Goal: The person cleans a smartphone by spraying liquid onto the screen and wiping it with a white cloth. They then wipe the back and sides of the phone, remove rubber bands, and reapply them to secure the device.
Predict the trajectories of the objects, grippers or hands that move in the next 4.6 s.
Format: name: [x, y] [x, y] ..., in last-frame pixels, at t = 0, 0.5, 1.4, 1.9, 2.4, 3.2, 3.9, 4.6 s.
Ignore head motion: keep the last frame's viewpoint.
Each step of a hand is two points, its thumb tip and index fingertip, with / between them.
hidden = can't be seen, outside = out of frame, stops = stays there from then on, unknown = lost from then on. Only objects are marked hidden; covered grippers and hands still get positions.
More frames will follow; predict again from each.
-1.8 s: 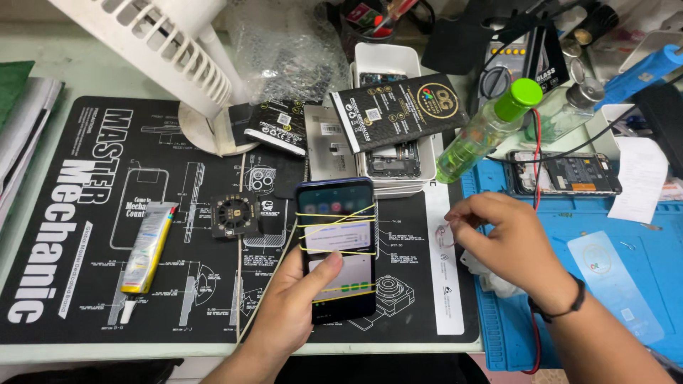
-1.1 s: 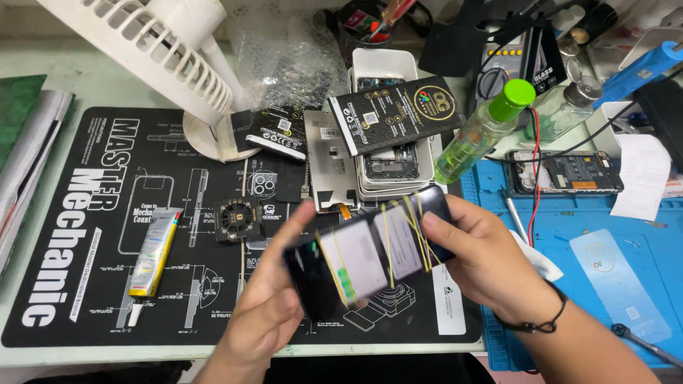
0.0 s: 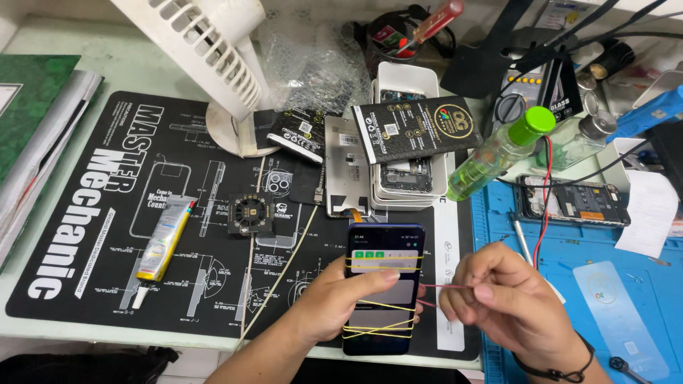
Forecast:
blue smartphone with yellow rubber bands: [383, 289] [385, 283] [348, 229] [356, 232] [334, 215] [380, 273] [391, 287] [429, 302]
pink rubber band: [443, 291] [431, 226] [349, 234] [368, 260] [383, 280] [405, 278] [398, 288] [453, 305]
left hand: [388, 273]/[411, 264] [393, 266]/[398, 248] [358, 233]/[366, 222] [347, 216]/[348, 206] [334, 196]/[334, 187] [386, 278]/[397, 256] [399, 300]/[405, 278] [451, 348]/[425, 268]
right hand: [480, 284]/[473, 282] [425, 269]/[429, 223] [377, 296]/[370, 288] outside outside [425, 283]/[388, 247] [439, 280]/[429, 272] [445, 322]/[439, 284]

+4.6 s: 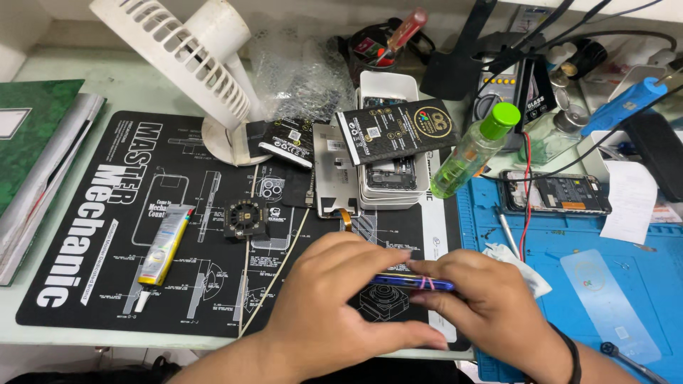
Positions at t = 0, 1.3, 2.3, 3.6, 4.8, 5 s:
blue smartphone with yellow rubber bands: [403, 282] [430, 293] [403, 250] [425, 262] [413, 246] [413, 241]
pink rubber band: [425, 283] [433, 293] [408, 248] [452, 258] [421, 237] [420, 233]
left hand: [418, 316]/[393, 246] [417, 309]/[412, 288] [392, 259]/[402, 244] [374, 247]/[368, 258] [399, 246]/[396, 230] [400, 237]/[393, 213]
right hand: [423, 304]/[417, 269] [441, 308]/[448, 283] [433, 252]/[429, 236] [434, 280]/[429, 260] [426, 261]/[426, 254] [419, 257]/[410, 236]

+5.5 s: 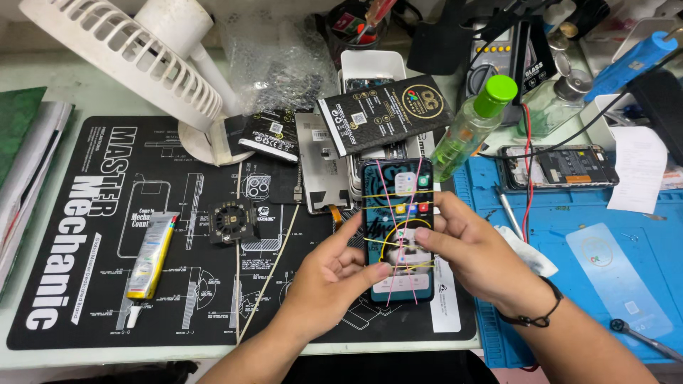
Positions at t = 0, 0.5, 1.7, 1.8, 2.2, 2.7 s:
blue smartphone with yellow rubber bands: [398, 230] [386, 247] [373, 241] [374, 241] [377, 242] [384, 244]
pink rubber band: [399, 230] [388, 247] [376, 242] [376, 243] [380, 244] [386, 244]
left hand: [381, 273]/[360, 215] [373, 282]/[359, 229] [347, 268]/[351, 229] [347, 268]/[353, 230] [348, 270]/[358, 231] [355, 277]/[359, 237]
right hand: [420, 234]/[409, 209] [413, 258]/[408, 219] [375, 308]/[409, 233] [380, 306]/[409, 235] [388, 294]/[416, 235] [385, 296]/[419, 233]

